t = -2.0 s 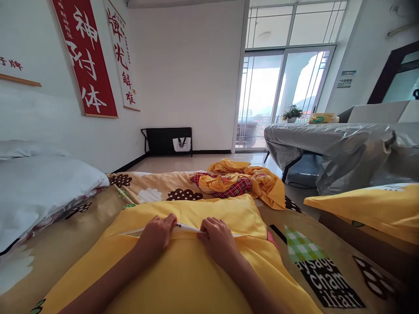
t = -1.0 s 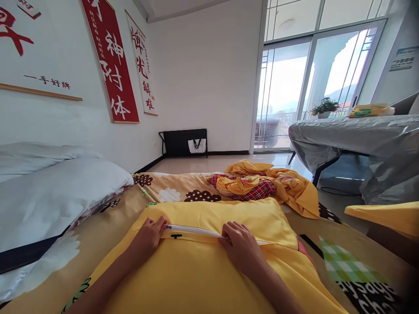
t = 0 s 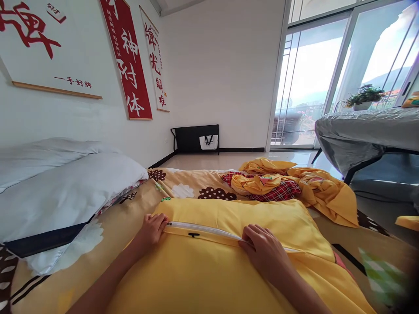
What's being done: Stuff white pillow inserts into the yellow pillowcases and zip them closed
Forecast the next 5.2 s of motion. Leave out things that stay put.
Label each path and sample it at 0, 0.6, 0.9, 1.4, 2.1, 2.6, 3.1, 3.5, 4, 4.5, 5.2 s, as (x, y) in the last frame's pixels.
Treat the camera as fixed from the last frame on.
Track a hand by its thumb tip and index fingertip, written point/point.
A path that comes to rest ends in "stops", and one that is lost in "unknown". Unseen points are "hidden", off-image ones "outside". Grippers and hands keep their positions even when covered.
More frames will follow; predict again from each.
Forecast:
yellow rabbit-print pillow: (209, 260) (208, 259) (208, 260) (207, 261) (208, 260) (208, 263) (208, 263) (209, 261) (208, 261) (212, 262) (212, 271)
left hand: (166, 220)/(167, 228) (161, 222)/(162, 228) (158, 222)/(160, 228) (155, 223)/(153, 231) (161, 226)/(158, 235) (154, 228)/(155, 235) (146, 228)/(147, 230) (147, 218)/(150, 220) (159, 228)/(157, 234) (165, 230)/(161, 236) (175, 223)/(180, 213)
right hand: (242, 239)/(246, 246) (243, 239)/(246, 247) (242, 239)/(246, 247) (242, 238)/(246, 246) (242, 238)/(247, 247) (242, 240)/(246, 248) (242, 241)/(245, 248) (244, 235)/(246, 244) (257, 235)/(261, 245) (267, 238)/(290, 248) (269, 230)/(263, 223)

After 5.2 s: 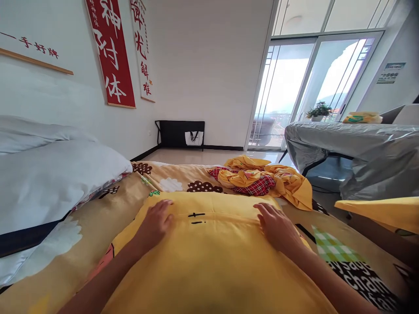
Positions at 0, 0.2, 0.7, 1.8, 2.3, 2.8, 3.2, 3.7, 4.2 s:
yellow rabbit-print pillow: (208, 255) (207, 256) (210, 254) (214, 245) (214, 244) (214, 244) (218, 244) (217, 245) (215, 249)
left hand: (171, 215)/(174, 205) (210, 212)/(210, 198) (160, 223)/(159, 210) (140, 196)/(137, 205) (150, 204)/(145, 211) (141, 211)/(140, 202) (217, 194)/(219, 187) (205, 203)/(204, 195) (172, 205)/(170, 199)
right hand: (256, 215)/(250, 210) (216, 213)/(208, 202) (258, 226)/(255, 213) (299, 217)/(298, 224) (289, 226)/(286, 227) (300, 230)/(299, 227) (227, 198)/(221, 192) (233, 207)/(233, 198) (273, 221)/(270, 212)

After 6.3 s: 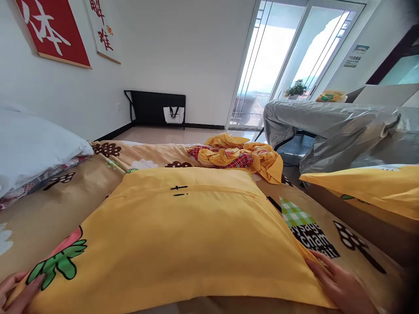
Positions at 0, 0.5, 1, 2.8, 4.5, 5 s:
yellow rabbit-print pillow: (183, 234) (187, 238) (193, 245) (188, 231) hidden (171, 143)

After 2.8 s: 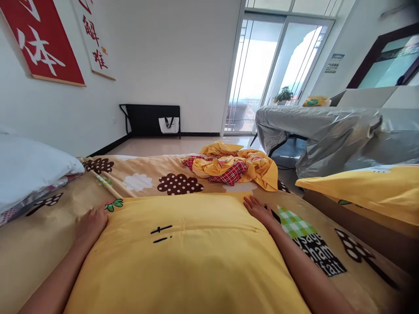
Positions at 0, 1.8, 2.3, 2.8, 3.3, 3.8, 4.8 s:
yellow rabbit-print pillow: (183, 255) hidden (149, 169) (159, 263) (174, 266) (189, 254) (186, 259)

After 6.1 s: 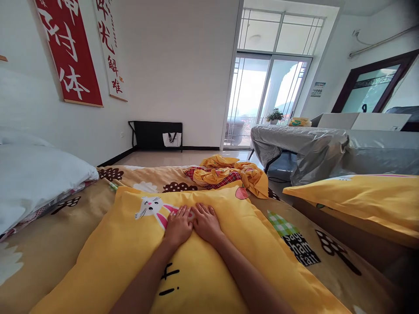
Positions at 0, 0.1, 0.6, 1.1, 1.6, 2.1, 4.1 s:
left hand: (188, 221)/(190, 208) (189, 221)/(190, 208) (154, 218)/(154, 206) (125, 226)/(121, 217) (108, 234)/(105, 229) (121, 248)/(125, 227) (118, 262)/(134, 237)
right hand: (195, 218)/(191, 208) (195, 218)/(191, 208) (218, 215)/(215, 202) (251, 223)/(249, 212) (262, 230)/(257, 219) (243, 224)/(240, 213) (258, 251)/(249, 232)

